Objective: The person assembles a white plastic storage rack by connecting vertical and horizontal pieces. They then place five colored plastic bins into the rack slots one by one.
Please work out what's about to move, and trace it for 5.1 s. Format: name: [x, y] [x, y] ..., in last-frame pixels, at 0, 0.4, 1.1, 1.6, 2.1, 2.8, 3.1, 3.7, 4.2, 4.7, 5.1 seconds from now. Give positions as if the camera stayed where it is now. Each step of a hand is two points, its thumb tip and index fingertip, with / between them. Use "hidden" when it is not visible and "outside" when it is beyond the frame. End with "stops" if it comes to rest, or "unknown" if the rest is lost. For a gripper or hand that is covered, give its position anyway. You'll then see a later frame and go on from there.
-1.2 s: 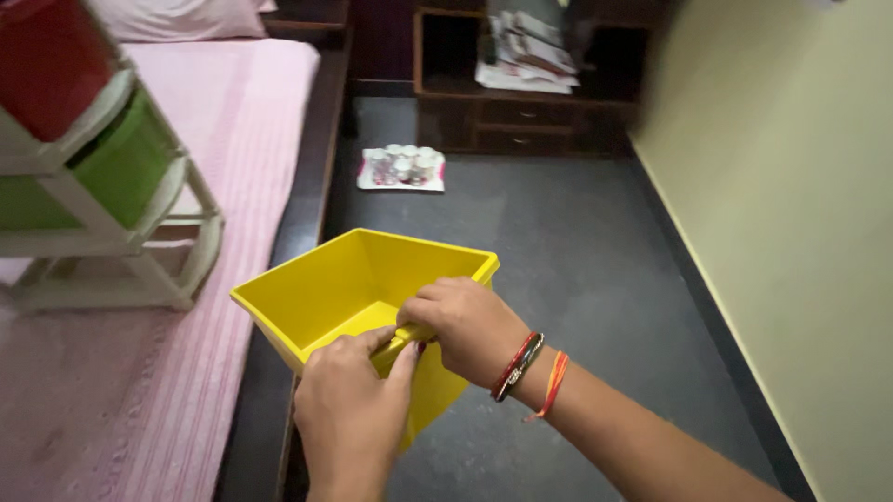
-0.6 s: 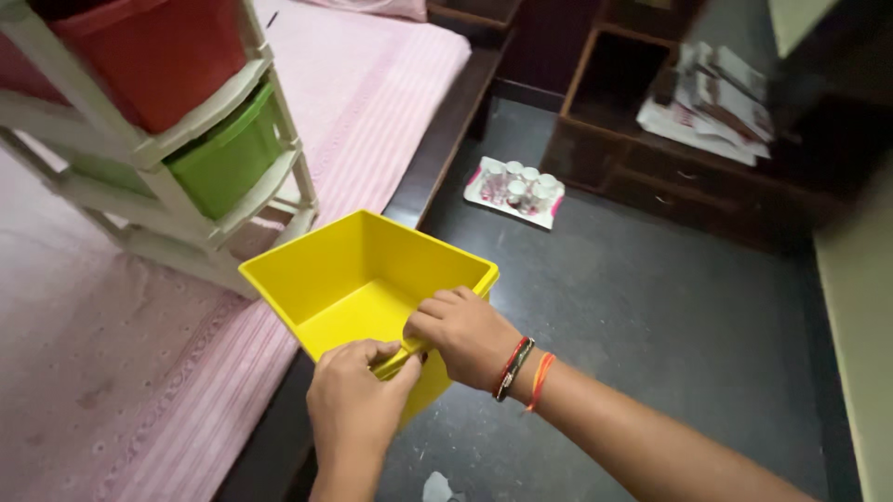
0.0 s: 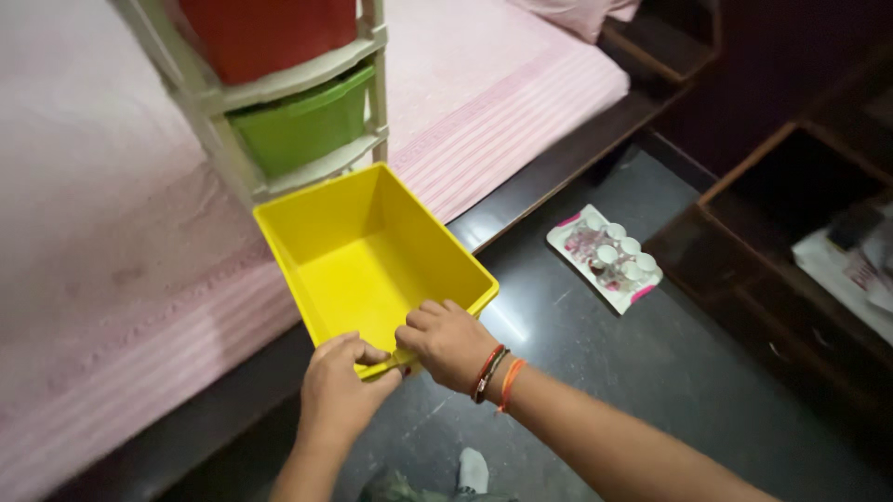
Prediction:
yellow plastic bin: [371, 268] [359, 249] [358, 255] [355, 253] [358, 259] [381, 261] [375, 268] [380, 268] [381, 268] [374, 251] [366, 254]
left hand: [397, 373]/[377, 362] [397, 360]/[378, 352] [395, 373]/[378, 364] [388, 372]/[373, 361] [332, 286]/[298, 272] [273, 190]/[210, 193] [271, 206]/[253, 227] [259, 208]/[256, 195] [271, 211]/[267, 195] [266, 207]/[268, 190] [263, 207]/[269, 191]
right hand: [418, 356]/[411, 348] [410, 339]/[406, 331] [418, 350]/[412, 343] [412, 351]/[403, 343] [420, 352]/[412, 345] [442, 352]/[437, 344] [444, 353]/[440, 350] [441, 354]/[435, 350] [440, 352]/[443, 346] [418, 339]/[418, 332] [418, 334]/[414, 325]

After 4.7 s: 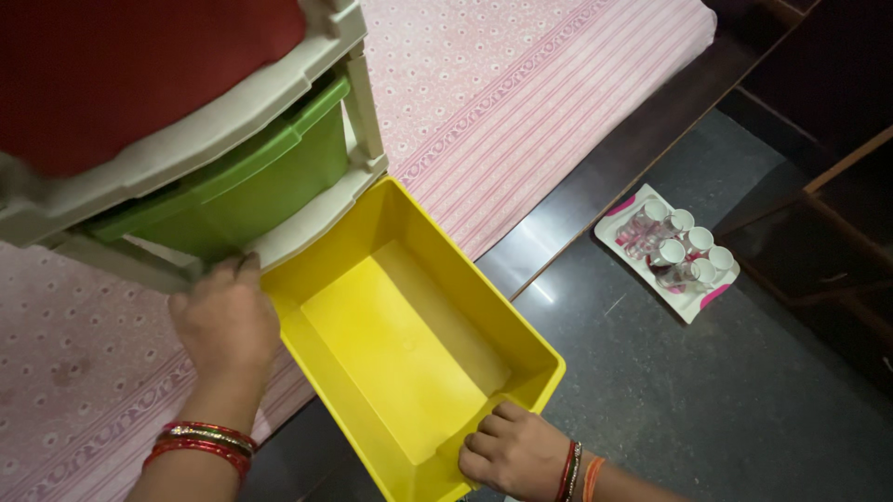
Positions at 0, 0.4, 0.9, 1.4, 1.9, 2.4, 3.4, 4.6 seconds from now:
yellow plastic bin: [409, 339] [398, 347] [381, 319] [344, 276] [341, 269] [349, 284] [305, 243] hidden
left hand: [251, 285]/[252, 257] [248, 289]/[254, 260] [248, 290]/[254, 262] [253, 295]/[253, 263] [252, 294]/[249, 258] [247, 296]/[246, 260] [266, 320]/[239, 265] unknown
right hand: [480, 470]/[480, 460] [480, 464]/[473, 451] [444, 413]/[440, 405] [351, 320]/[349, 311] [370, 337]/[355, 323] [396, 340]/[373, 328] [349, 300]/[311, 273] unknown

